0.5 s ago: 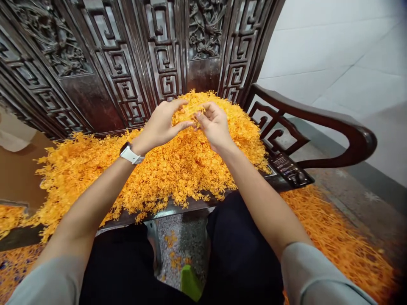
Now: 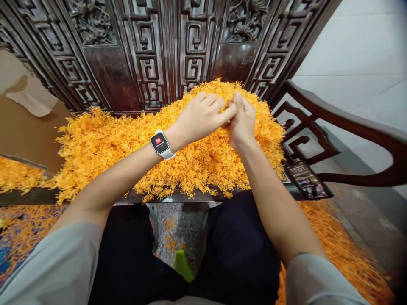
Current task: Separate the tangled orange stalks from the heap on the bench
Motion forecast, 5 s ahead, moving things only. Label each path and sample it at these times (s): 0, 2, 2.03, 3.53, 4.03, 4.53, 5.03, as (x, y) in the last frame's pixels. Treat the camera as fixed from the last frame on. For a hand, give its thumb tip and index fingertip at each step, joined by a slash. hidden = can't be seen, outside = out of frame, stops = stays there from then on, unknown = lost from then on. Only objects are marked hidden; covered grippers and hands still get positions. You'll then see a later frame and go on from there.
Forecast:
bunch of orange stalks: hidden hidden hidden hidden (201, 86) (208, 103) (203, 117)
left hand: (223, 113)/(229, 113) (238, 130)/(228, 127) (238, 126)/(230, 119) (196, 139)/(193, 148) (204, 91)/(197, 94) (211, 96)/(205, 98) (217, 107)/(206, 107)

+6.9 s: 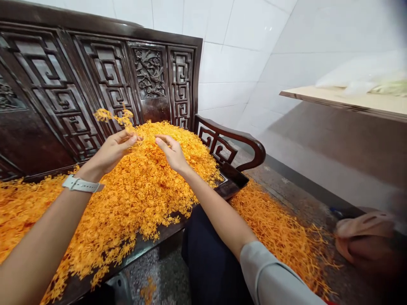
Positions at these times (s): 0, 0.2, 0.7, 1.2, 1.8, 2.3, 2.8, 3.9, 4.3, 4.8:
bunch of orange stalks: (121, 120) (145, 142) (150, 141) (155, 149) (156, 150) (159, 156) (159, 158) (138, 148) (150, 150) (151, 158)
left hand: (141, 139)/(139, 140) (152, 152)/(151, 152) (153, 150)/(151, 152) (155, 152)/(153, 147) (159, 145)/(157, 146) (161, 141)/(158, 149) (166, 145)/(157, 154) (152, 151)/(139, 156) (160, 155)/(152, 156) (162, 162)/(154, 167)
right hand: (155, 140)/(153, 138) (148, 146)/(150, 139) (150, 140)/(158, 135) (163, 134)/(157, 140) (163, 135)/(159, 143) (160, 137)/(161, 145) (161, 137)/(164, 150) (161, 138)/(158, 140) (155, 142)/(162, 152) (149, 149)/(160, 155)

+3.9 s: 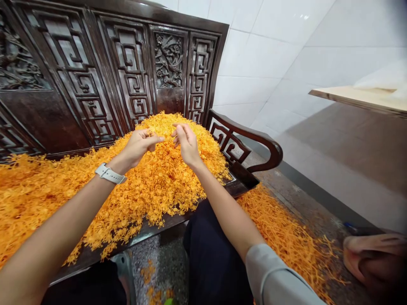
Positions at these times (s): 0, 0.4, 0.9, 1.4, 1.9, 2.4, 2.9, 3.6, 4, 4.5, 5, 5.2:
bunch of orange stalks: (153, 136) (164, 139) (165, 147) (174, 148) (173, 148) (141, 107) (153, 114) (154, 120) (144, 108) (153, 126) (129, 109) (127, 106)
left hand: (167, 140)/(153, 144) (174, 146)/(165, 146) (175, 152)/(167, 157) (179, 145)/(174, 144) (177, 152)/(168, 153) (142, 96)/(145, 100) (155, 104)/(151, 116) (159, 117)/(155, 126) (141, 99)/(142, 118) (161, 119)/(160, 133) (114, 97)/(122, 114) (112, 94)/(123, 104)
right hand: (177, 127)/(172, 130) (170, 131)/(175, 142) (164, 137)/(173, 146) (176, 126)/(178, 143) (180, 119)/(185, 139) (179, 123)/(179, 131) (163, 129)/(165, 134) (164, 134)/(165, 138) (166, 142)/(167, 151) (174, 134)/(168, 135) (165, 140)/(163, 140) (165, 147)/(163, 149)

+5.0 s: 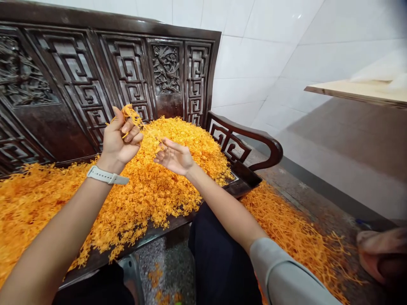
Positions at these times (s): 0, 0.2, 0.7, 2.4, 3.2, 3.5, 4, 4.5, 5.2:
bunch of orange stalks: (132, 117) (130, 114) (131, 116) (138, 134) (168, 154) (129, 139) (138, 126) (177, 157) (180, 161)
left hand: (118, 106)/(126, 122) (116, 104)/(126, 112) (119, 104)/(133, 106) (154, 137)/(152, 143) (180, 162)/(177, 162) (149, 147)/(146, 149) (138, 142)/(146, 136) (164, 160)/(173, 152) (167, 164)/(175, 157)
right hand: (166, 143)/(164, 143) (166, 149)/(164, 152) (156, 155)/(151, 146) (187, 127)/(187, 131) (187, 121)/(186, 136) (206, 117)/(206, 134) (172, 131)/(169, 134) (188, 131)/(183, 142) (194, 128)/(185, 142)

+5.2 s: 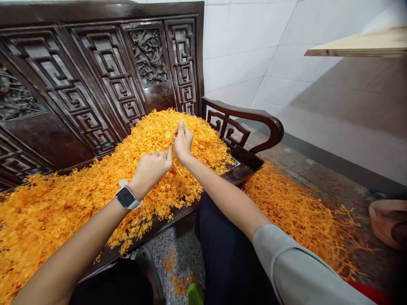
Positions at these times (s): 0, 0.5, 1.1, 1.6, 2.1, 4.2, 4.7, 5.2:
bunch of orange stalks: (174, 154) (166, 160) (153, 168) hidden hidden (70, 106) (131, 102) (131, 101)
left hand: (161, 158)/(169, 150) (152, 155)/(165, 144) (138, 157)/(151, 149) (137, 159)/(155, 157) (157, 169)/(166, 172) (53, 108)/(67, 111) (135, 95)/(138, 106) (132, 97)/(135, 103)
right hand: (183, 117)/(177, 133) (185, 107)/(188, 127) (207, 109)/(207, 121) (171, 119)/(166, 134) (179, 116)/(179, 128) (131, 171)/(131, 178) (170, 117)/(157, 128) (156, 144)/(161, 145)

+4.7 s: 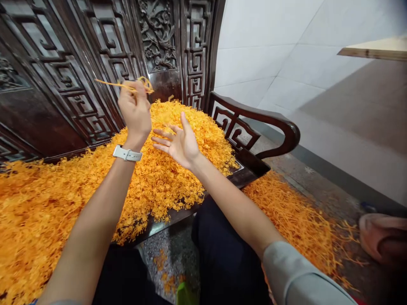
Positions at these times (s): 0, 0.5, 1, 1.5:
bunch of orange stalks: (134, 86) (133, 84) (86, 89) (140, 85)
left hand: (138, 77)/(142, 93) (135, 81)/(138, 89) (42, 60)/(77, 84) (151, 83)/(150, 97)
right hand: (181, 110)/(162, 122) (160, 141)/(165, 143) (144, 169)/(135, 170) (152, 134)/(157, 151)

